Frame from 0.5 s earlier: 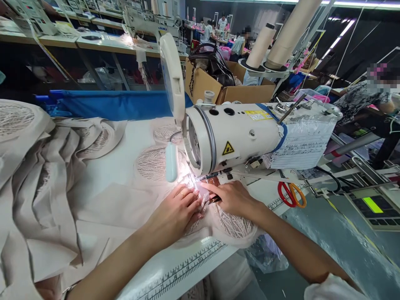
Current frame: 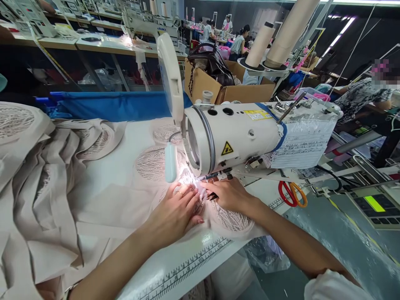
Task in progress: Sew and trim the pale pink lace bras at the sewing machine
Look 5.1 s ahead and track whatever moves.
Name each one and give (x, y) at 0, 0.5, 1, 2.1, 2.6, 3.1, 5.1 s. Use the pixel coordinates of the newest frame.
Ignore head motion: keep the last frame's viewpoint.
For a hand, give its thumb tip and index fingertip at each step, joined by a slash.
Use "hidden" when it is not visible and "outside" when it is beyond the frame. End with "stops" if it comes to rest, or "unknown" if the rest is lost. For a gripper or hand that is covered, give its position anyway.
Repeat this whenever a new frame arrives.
pale pink lace bra: (205, 208) (205, 205) (205, 202) (203, 198) (202, 195) stops
pale pink lace bra: (155, 154) (155, 154) (155, 154) (155, 154) (123, 154) (86, 153) hidden
small black thread snips: (212, 197) (212, 195) (211, 192) (214, 193) (225, 180) (188, 235) hidden
left hand: (202, 212)/(201, 199) (198, 207)/(200, 194) (198, 206)/(199, 192) (195, 201)/(198, 187) unknown
right hand: (217, 195)/(200, 185) (216, 192)/(199, 186) (213, 187)/(202, 186) (218, 185)/(203, 186) (221, 180)/(220, 176) (177, 238)/(180, 256) unknown

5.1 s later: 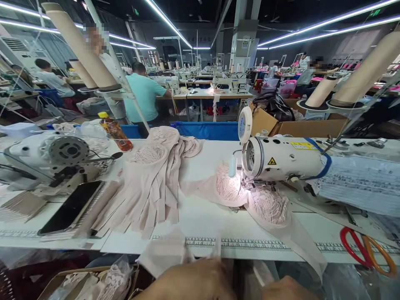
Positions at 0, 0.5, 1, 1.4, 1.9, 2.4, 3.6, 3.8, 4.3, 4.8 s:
pale pink lace bra: (172, 257) (244, 293) (240, 293) (243, 299) outside outside (250, 278) (251, 276) (251, 276) (263, 283)
small black thread snips: hidden outside (281, 251) (280, 250) (276, 267) outside (312, 294) (309, 287) (308, 278) (284, 283)
left hand: outside outside (213, 243)/(205, 251) (214, 242)/(201, 255) (227, 244)/(212, 256) outside/(266, 289) (224, 261)/(218, 263) (223, 259)/(218, 261) (223, 260)/(219, 259) (253, 275)/(248, 294)

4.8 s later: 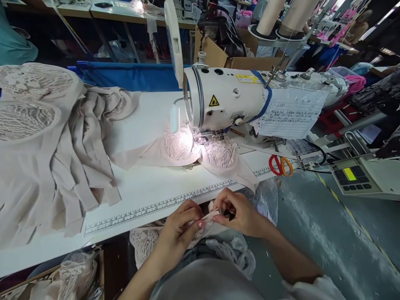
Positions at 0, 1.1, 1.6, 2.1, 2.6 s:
pale pink lace bra: (208, 225) (209, 225) (208, 224) (202, 226) (224, 248)
small black thread snips: (228, 212) (231, 205) (226, 212) (221, 218) hidden
left hand: (204, 218)/(199, 233) (208, 211)/(207, 221) (210, 212)/(211, 220) (204, 208)/(204, 217) (219, 250)/(229, 221)
right hand: (213, 220)/(217, 212) (220, 202)/(220, 210) (211, 211)/(208, 209) (210, 226)/(215, 219) outside/(240, 260)

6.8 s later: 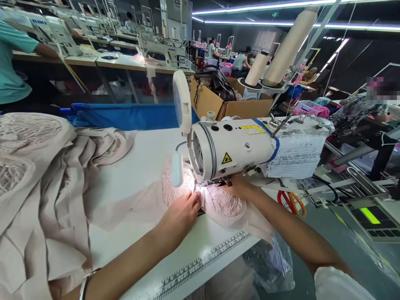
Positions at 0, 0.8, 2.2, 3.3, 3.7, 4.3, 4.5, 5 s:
pale pink lace bra: (204, 198) (200, 201) (202, 204) (198, 202) (196, 201) (190, 192) (190, 192) (187, 189)
small black thread snips: hidden (217, 198) (216, 199) (217, 202) (220, 205) (217, 205) (219, 207) (216, 205)
left hand: (186, 214)/(199, 209) (180, 207)/(196, 196) (197, 211)/(201, 195) (200, 209)/(204, 213) (203, 209)/(207, 203) (190, 201)/(197, 204) (189, 202)/(198, 204) (188, 202)/(201, 199)
right hand: (220, 183)/(219, 182) (221, 193)/(202, 189) (220, 195)/(202, 191) (217, 196)/(207, 197) (214, 198)/(206, 201) (214, 197)/(202, 198) (212, 198)/(203, 200) (216, 196)/(203, 197)

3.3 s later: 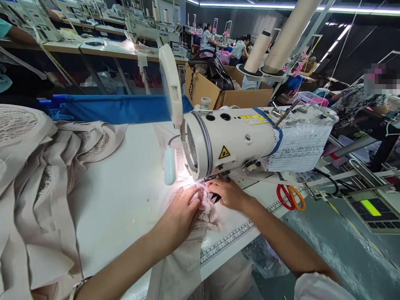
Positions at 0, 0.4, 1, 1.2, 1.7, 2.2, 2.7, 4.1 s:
pale pink lace bra: (195, 198) (193, 198) (186, 188) (186, 188) (183, 185) (183, 183) (182, 181) (156, 169)
left hand: (197, 206)/(201, 209) (200, 206)/(204, 200) (187, 198)/(194, 200) (185, 199)/(195, 201) (184, 199)/(198, 195) (191, 199)/(195, 195) (191, 199)/(193, 188) (175, 184)/(177, 172)

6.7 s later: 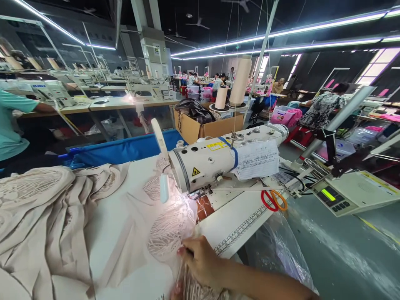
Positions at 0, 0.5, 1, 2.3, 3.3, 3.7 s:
pale pink lace bra: (178, 254) (166, 259) (174, 263) (203, 236) stops
small black thread snips: (189, 251) (189, 260) (189, 270) (203, 201) (196, 213) (196, 217)
right hand: (178, 255)/(189, 260) outside (184, 281)/(204, 280) (198, 203)/(198, 203) (198, 209)/(195, 209) (197, 210)/(191, 207)

